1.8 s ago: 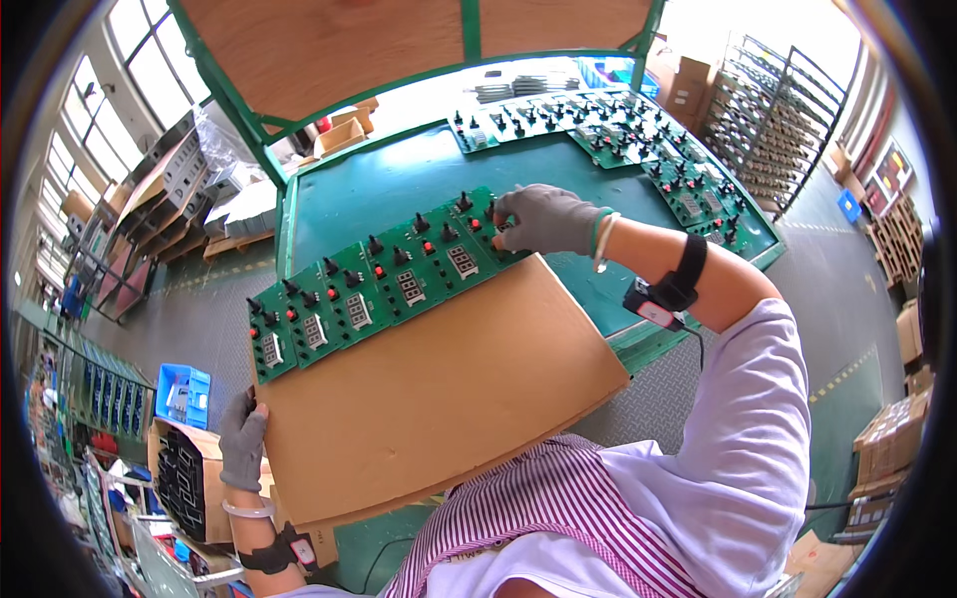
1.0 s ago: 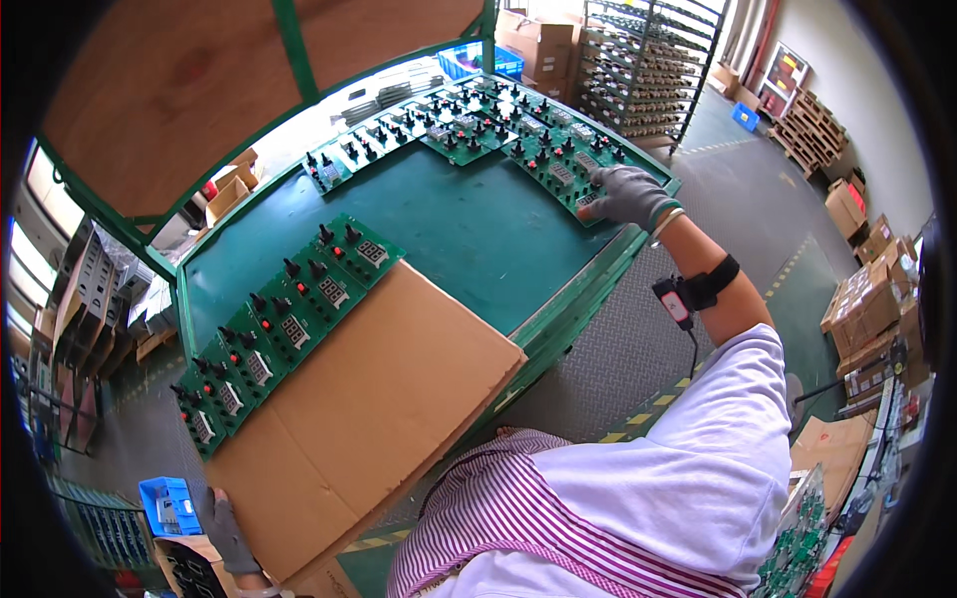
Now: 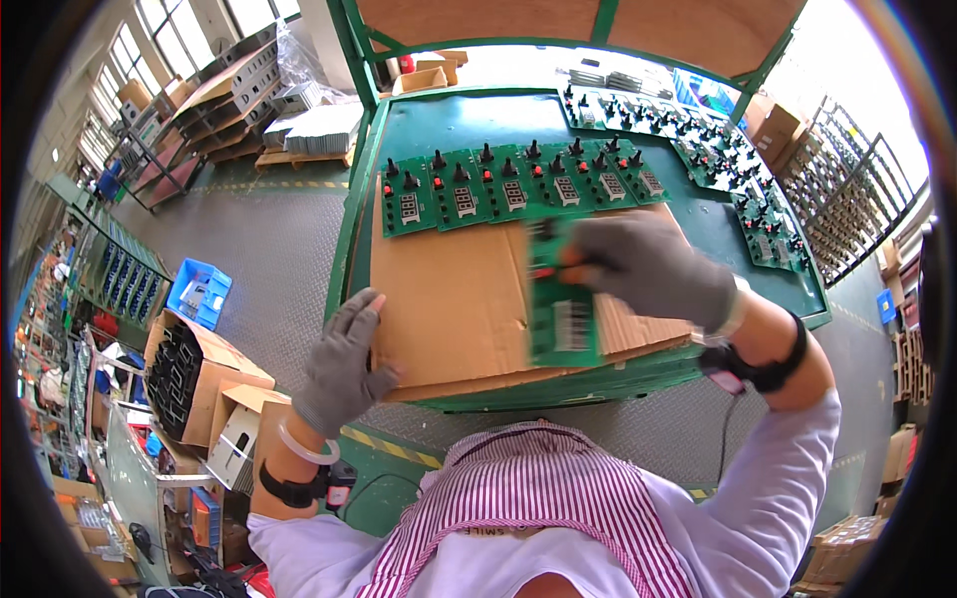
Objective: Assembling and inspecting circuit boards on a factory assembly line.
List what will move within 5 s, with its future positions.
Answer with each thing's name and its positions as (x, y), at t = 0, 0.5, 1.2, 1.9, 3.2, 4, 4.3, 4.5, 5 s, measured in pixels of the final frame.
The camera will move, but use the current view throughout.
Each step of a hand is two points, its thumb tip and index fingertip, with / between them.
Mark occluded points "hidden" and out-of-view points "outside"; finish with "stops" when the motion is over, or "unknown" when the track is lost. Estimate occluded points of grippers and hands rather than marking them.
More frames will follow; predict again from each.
brown cardboard sheet: (508, 277) (543, 247) (559, 274) (552, 259) (563, 267) (550, 255) (582, 249) (568, 255) (569, 269)
green circuit board: (562, 293) (414, 310) stops
green circuit board: (769, 248) (769, 248) (765, 249) (503, 285) (485, 298) stops
green circuit board: hidden hidden hidden (777, 243) (777, 251) (552, 286) (556, 276) (552, 283) (552, 283)
left hand: (407, 367)/(371, 293) (429, 388)/(378, 291) (397, 378)/(355, 306) (428, 385)/(372, 295) (414, 384)/(367, 298) (430, 394)/(378, 297) (436, 381)/(389, 293) (407, 386)/(366, 304) (390, 381)/(358, 303)
right hand: (580, 272)/(577, 257) (422, 296)/(411, 276) (757, 267)/(762, 233) (521, 341)/(529, 301) (777, 268)/(775, 246) (578, 339)/(572, 309) (575, 333)/(553, 298) (627, 288)/(617, 243) (775, 260)/(799, 255)

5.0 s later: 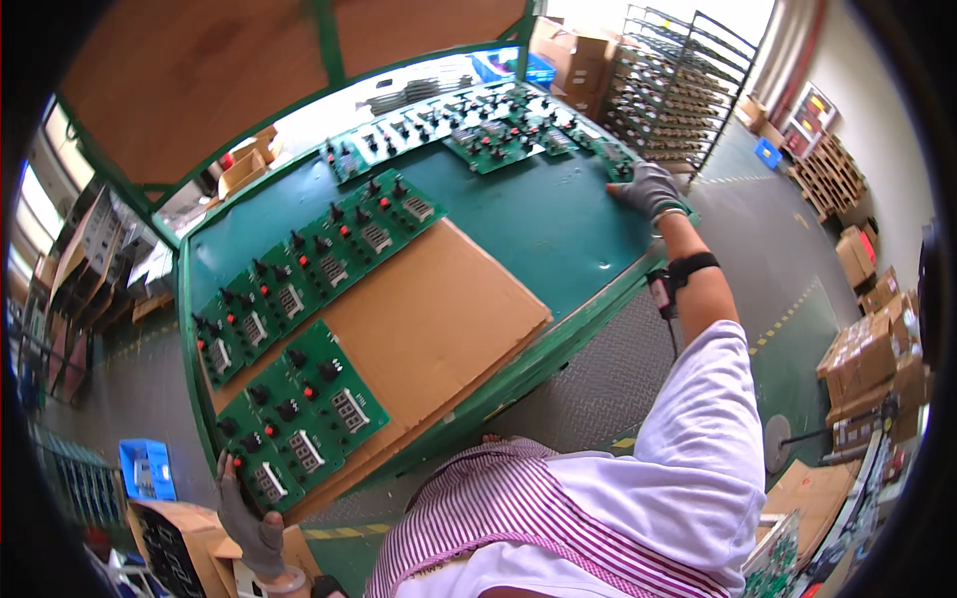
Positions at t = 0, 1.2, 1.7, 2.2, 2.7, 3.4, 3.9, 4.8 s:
brown cardboard sheet: (377, 336) (332, 336) (348, 299) (373, 289) (370, 290) (371, 290) (368, 291) (362, 288)
green circuit board: (622, 167) (388, 346) stops
green circuit board: hidden (461, 159) (461, 159) (481, 150) (473, 156) (453, 316) (441, 308) (440, 307)
right hand: (609, 190)/(637, 168) (454, 378)/(392, 328) (443, 341)/(398, 287) (506, 158)/(495, 151) (495, 155)/(498, 148) (409, 273)/(422, 261) (408, 266)/(424, 253) (452, 326)/(465, 276)

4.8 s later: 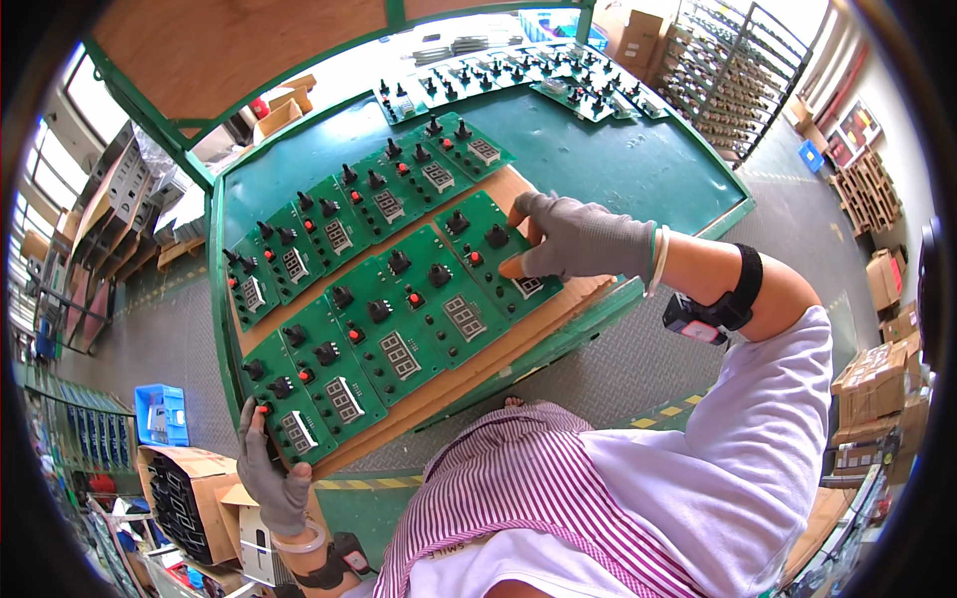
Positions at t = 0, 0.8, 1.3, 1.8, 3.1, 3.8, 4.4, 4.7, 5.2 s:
brown cardboard sheet: (419, 227) (278, 334) (278, 334) (278, 334) (278, 334) (395, 241) (392, 249) (391, 248) (367, 259)
green circuit board: (568, 99) (568, 99) (568, 99) (568, 99) (568, 99) (578, 101) (578, 203) (550, 237) (560, 220)
left hand: (308, 470)/(259, 406) (269, 489)/(222, 420) (389, 307)/(373, 300) (447, 326)/(433, 302) (324, 379)/(295, 323) (274, 439)/(235, 397) (239, 421)/(242, 420) (236, 411)/(246, 416) (245, 388)/(261, 398)
right hand: (511, 275)/(524, 226) (501, 241)/(513, 156) (398, 290)/(382, 199) (386, 325)/(350, 244) (532, 316)/(483, 284) (592, 103)/(605, 99) (581, 143)/(576, 137) (531, 183)/(515, 188) (567, 146)/(555, 152)

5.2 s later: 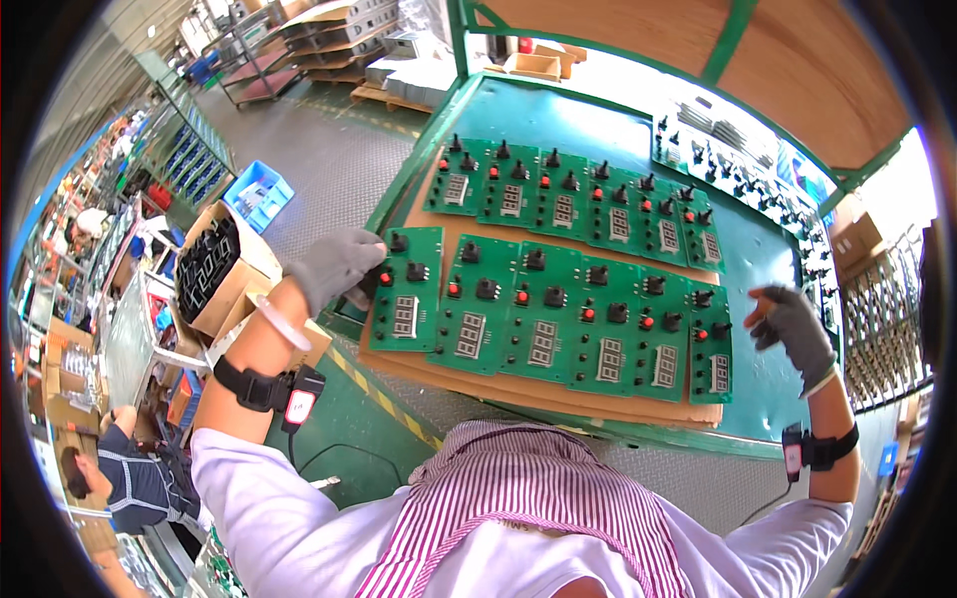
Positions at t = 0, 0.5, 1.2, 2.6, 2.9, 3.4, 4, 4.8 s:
brown cardboard sheet: (561, 245) (561, 245) (552, 250) (519, 254) (521, 254) (503, 244) (503, 244) hidden
brown cardboard sheet: hidden hidden (555, 407) (726, 357) (809, 365) (820, 154) (499, 195) (516, 267)
green circuit board: (407, 290) (410, 294) (391, 292) (338, 298) (338, 298) (338, 298) hidden hidden
green circuit board: (712, 345) (708, 342) (639, 341) (639, 341) (639, 341) (639, 341) (639, 341) hidden
left hand: (379, 249)/(381, 266) (392, 255)/(388, 268) (384, 235)/(398, 254) (319, 254)/(336, 262) (315, 247)/(331, 253) (267, 159)/(305, 181) (272, 216)/(313, 206) (291, 279)/(309, 272)
right hand: (762, 297)/(749, 293) (736, 309)/(717, 307) (731, 307)/(711, 305) (823, 362)/(815, 362) (890, 431)/(882, 426) unknown

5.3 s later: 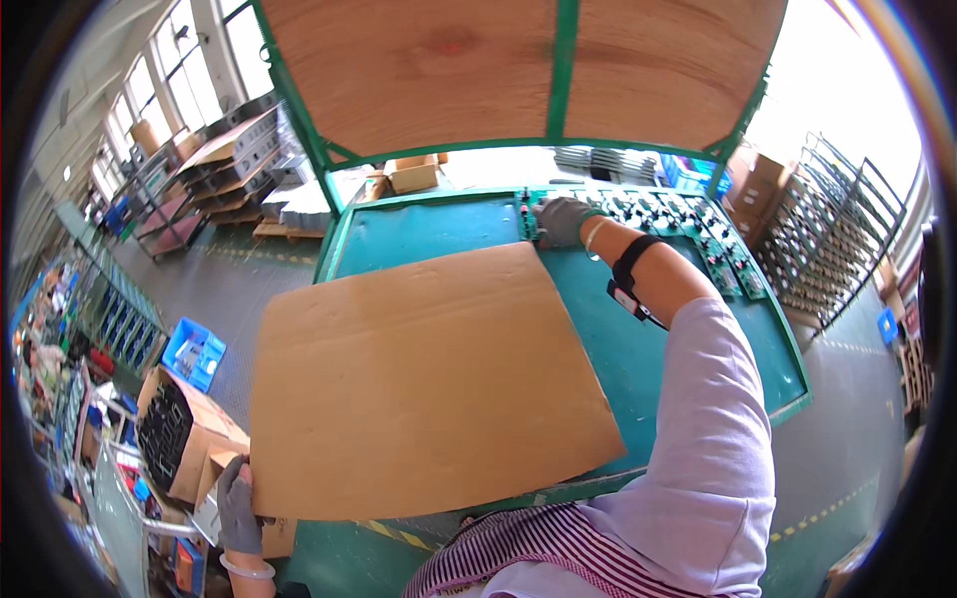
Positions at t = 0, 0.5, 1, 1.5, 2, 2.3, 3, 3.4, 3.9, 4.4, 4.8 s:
brown cardboard sheet: (426, 381) (399, 390) (368, 404) (359, 408) (428, 387) (435, 384) (425, 387) (421, 396) (417, 396) (411, 401) (425, 391)
green circuit board: (534, 217) (528, 193) (296, 331) (292, 326) stops
green circuit board: hidden hidden hidden hidden (558, 219) (573, 216) (470, 315) (416, 334) (409, 322) (332, 315) (328, 315)
left hand: (237, 472)/(246, 465) (258, 465)/(277, 450) (267, 460)/(290, 431) (268, 458)/(296, 432) (262, 336)/(272, 326) (262, 344)/(271, 333) (268, 345)/(280, 333) (273, 346)/(285, 333) (272, 349)/(283, 335) (271, 350)/(284, 334) (256, 357)/(266, 342)
right hand: (540, 241)/(540, 216) (536, 229)/(540, 199) (329, 364)/(312, 316) (320, 360)/(304, 317) (553, 195)/(553, 192) (601, 227)/(589, 218) (386, 288)/(422, 275) (435, 334)/(413, 284) (453, 363)/(431, 316) (360, 354)/(358, 312) (411, 260)/(413, 224)

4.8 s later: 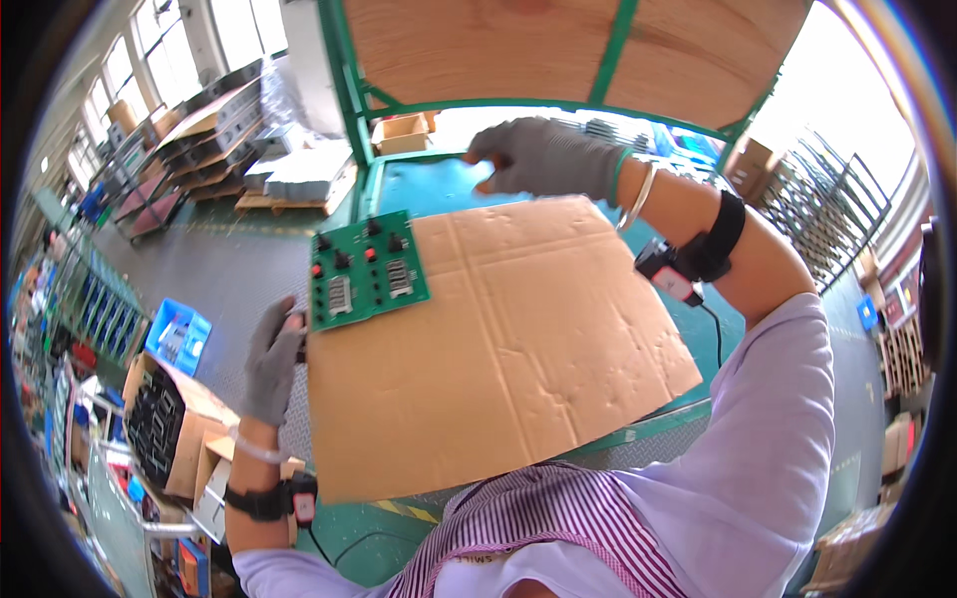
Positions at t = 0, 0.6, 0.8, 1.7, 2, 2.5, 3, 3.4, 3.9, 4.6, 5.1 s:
brown cardboard sheet: (493, 344) (487, 343) (493, 342) (490, 340) (498, 342) (494, 349) (496, 354) (482, 339) (499, 332) (468, 342) (476, 356)
green circuit board: hidden (629, 184) (626, 203) (642, 218) (656, 193) (463, 238) (453, 248) stops
green circuit board: hidden hidden hidden hidden hidden hidden hidden hidden (675, 193) (650, 205) (647, 210)
left hand: (296, 316)/(302, 300) (269, 386)/(279, 371) (283, 390)/(297, 384) (298, 418)/(290, 393) (299, 410)/(314, 388) (307, 423)/(315, 383) (311, 418)/(318, 384) (300, 428)/(307, 396) (301, 433)/(315, 401) (264, 467)/(281, 446) (305, 462)/(318, 432)
right hand: (493, 201)/(486, 167) (642, 201)/(636, 191) (629, 186)/(627, 179) (661, 254)/(647, 221) (667, 225)/(662, 206) (489, 268)/(468, 234) (474, 279)/(454, 244) (563, 181)/(553, 152) (684, 213)/(691, 187) (662, 201)/(653, 193) (649, 204)/(648, 198)

